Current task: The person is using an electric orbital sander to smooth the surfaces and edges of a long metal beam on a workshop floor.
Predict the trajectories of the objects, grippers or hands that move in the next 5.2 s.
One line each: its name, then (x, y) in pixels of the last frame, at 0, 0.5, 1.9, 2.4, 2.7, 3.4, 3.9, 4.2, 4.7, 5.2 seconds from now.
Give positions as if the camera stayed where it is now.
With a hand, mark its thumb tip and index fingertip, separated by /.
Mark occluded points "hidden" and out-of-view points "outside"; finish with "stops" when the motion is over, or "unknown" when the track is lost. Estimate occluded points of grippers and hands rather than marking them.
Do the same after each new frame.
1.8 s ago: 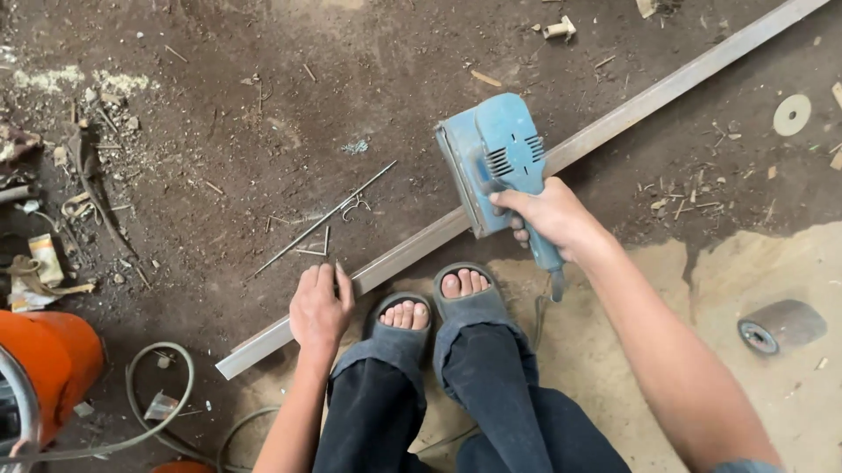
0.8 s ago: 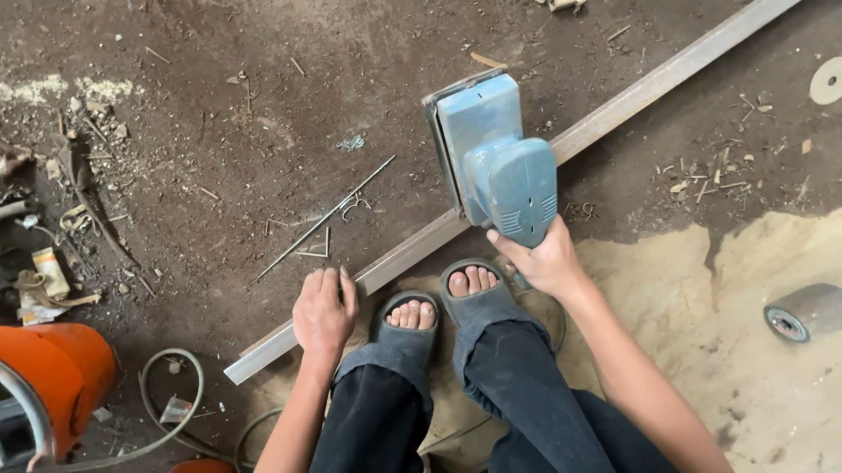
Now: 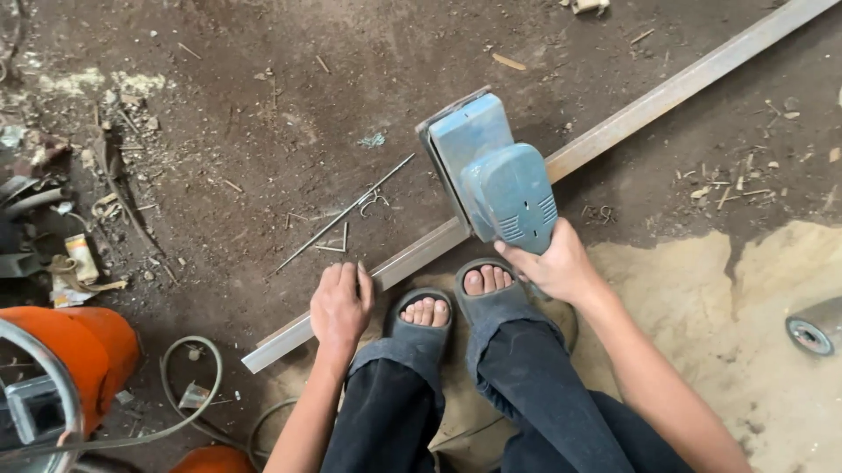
blue electric orbital sander: (492, 176) (474, 180) (459, 200) (461, 202) (476, 196) (522, 177) (562, 160) (562, 154) (508, 165) (524, 169)
long metal beam: (539, 175) (534, 174) (521, 181) (519, 182) (521, 182) (526, 175) (527, 181) (528, 183) (534, 174) (535, 177)
right hand: (495, 238)/(515, 257) (480, 252)/(501, 250) (466, 247)/(481, 267) (468, 244)/(488, 260) (485, 242)/(501, 254) (532, 227)/(537, 231) (562, 201)/(564, 213) (550, 191)/(552, 206) (478, 202)/(487, 219) (492, 198)/(492, 223)

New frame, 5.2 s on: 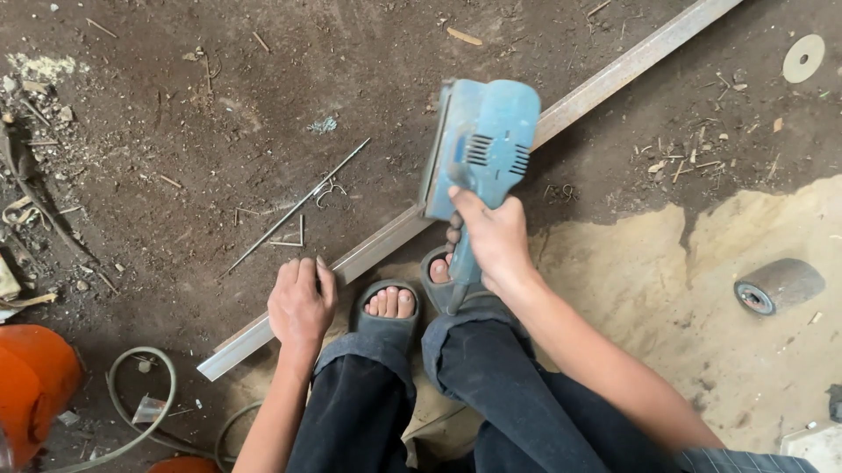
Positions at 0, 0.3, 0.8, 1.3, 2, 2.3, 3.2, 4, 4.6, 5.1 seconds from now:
blue electric orbital sander: (483, 154) (536, 144) (604, 129) (583, 134) (518, 145) (496, 150) (414, 184) (411, 180) (421, 165) (482, 131)
right hand: (451, 185)/(452, 211) (502, 170)/(494, 185) (550, 152)/(538, 171) (536, 166)/(526, 184) (490, 195)/(487, 222) (472, 205)/(473, 229) (408, 244)/(424, 260) (390, 222)/(418, 241) (420, 203)/(438, 225) (473, 162)/(484, 186)

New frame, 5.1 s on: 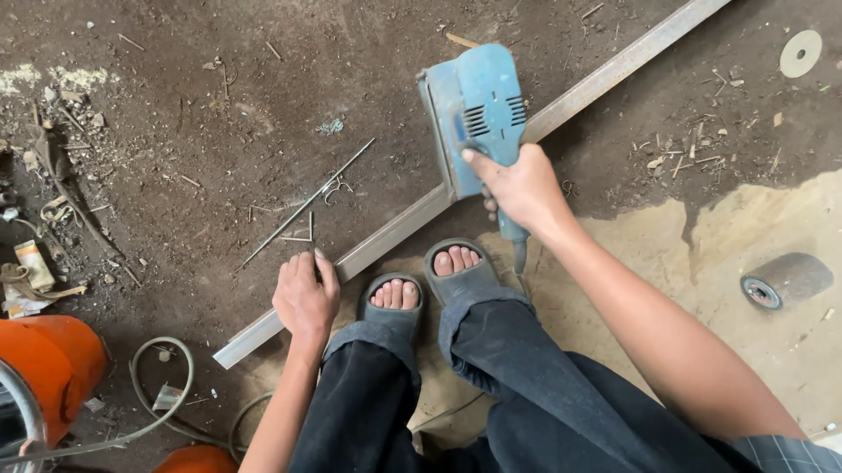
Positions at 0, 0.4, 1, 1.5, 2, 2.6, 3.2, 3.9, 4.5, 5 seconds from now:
blue electric orbital sander: (478, 126) (532, 102) (433, 155) (474, 126) (550, 83) (569, 67) (523, 84) (507, 89) (500, 108) (497, 131)
right hand: (469, 156)/(482, 179) (519, 123)/(524, 151) (416, 185)/(443, 209) (463, 160)/(482, 183) (539, 103)/(544, 130) (562, 88)/(561, 109) (521, 107)/(519, 124) (514, 128)/(522, 147) (509, 145)/(521, 164) (511, 164)/(526, 186)

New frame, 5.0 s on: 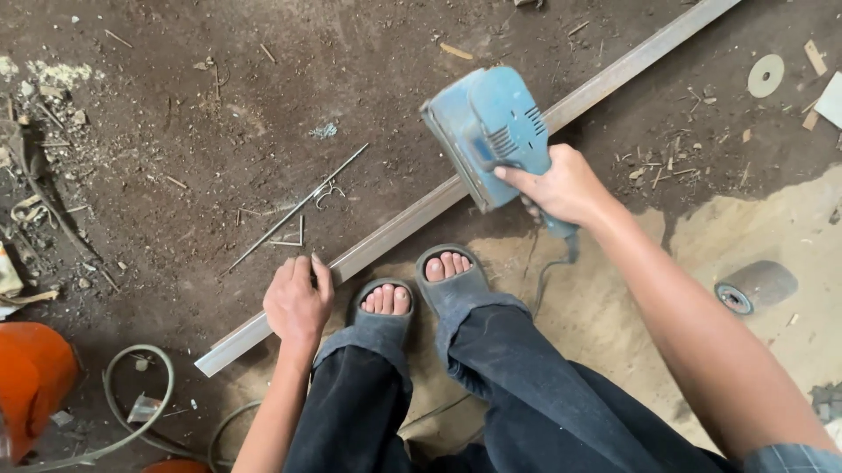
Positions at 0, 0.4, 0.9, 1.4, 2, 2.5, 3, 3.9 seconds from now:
blue electric orbital sander: (491, 139) (497, 131) (479, 153) (495, 138) (472, 155) (462, 157) (543, 108) (443, 173)
right hand: (505, 172)/(519, 193) (498, 163)/(511, 188) (502, 194)/(524, 211) (500, 169)/(519, 195) (483, 187)/(505, 210) (477, 194)/(499, 214) (526, 130)/(538, 141) (455, 232)/(473, 223)

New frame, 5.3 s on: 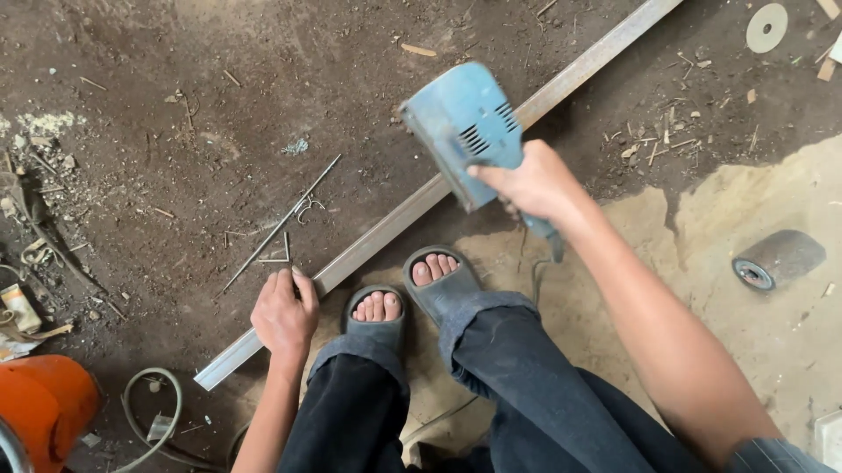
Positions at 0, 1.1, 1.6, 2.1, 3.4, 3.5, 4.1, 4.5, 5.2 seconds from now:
blue electric orbital sander: (467, 134) (511, 116) (476, 143) (483, 137) (397, 173) (385, 181) (414, 172) (463, 145) (374, 184)
long metal beam: (464, 167) (470, 165) (471, 167) (475, 158) (436, 154) stops
left hand: (294, 273)/(296, 290) (296, 272)/(297, 290) (297, 271)/(298, 289) (305, 268)/(303, 289) (246, 262)/(252, 285) (246, 262)/(248, 280) (245, 263)/(242, 271) stops
right hand: (474, 176)/(490, 187) (493, 152)/(502, 166) (491, 186)/(505, 193) (486, 178)/(497, 190) (405, 225)/(420, 223) (398, 238)/(410, 231) (419, 242)/(431, 227) (465, 210)/(466, 201) (410, 235)/(417, 239)

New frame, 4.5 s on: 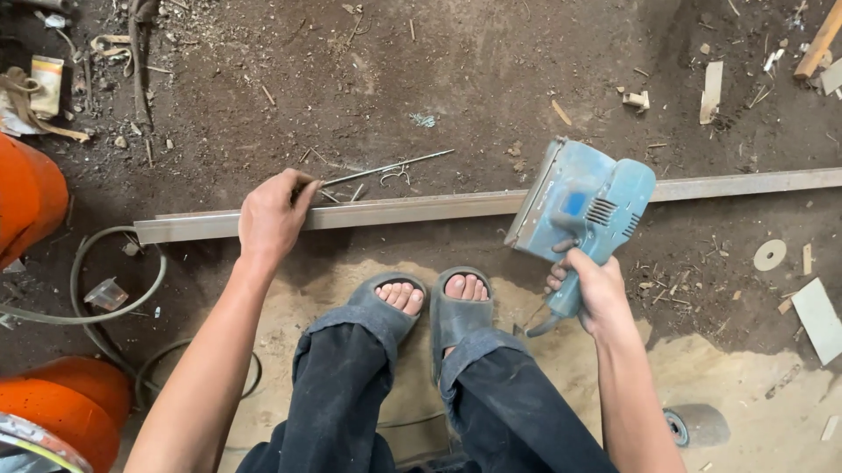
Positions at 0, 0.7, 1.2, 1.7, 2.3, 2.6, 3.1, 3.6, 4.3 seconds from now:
blue electric orbital sander: (585, 210) (500, 196) (553, 194) (578, 188) (504, 192) (540, 196) (548, 181) (468, 184) (558, 180)
left hand: (316, 185)/(310, 185) (314, 183)/(301, 191) (304, 178)/(314, 167) (320, 186)/(305, 191) (323, 187)/(307, 191) (323, 187)/(307, 192) stops
right hand: (554, 261)/(555, 253) (504, 255)/(505, 261) (543, 250)/(543, 260) (564, 239)/(564, 247) (511, 249)/(511, 263) (535, 251)/(535, 260) (539, 232)/(539, 243) (481, 240)/(482, 254) (549, 232)/(548, 240)

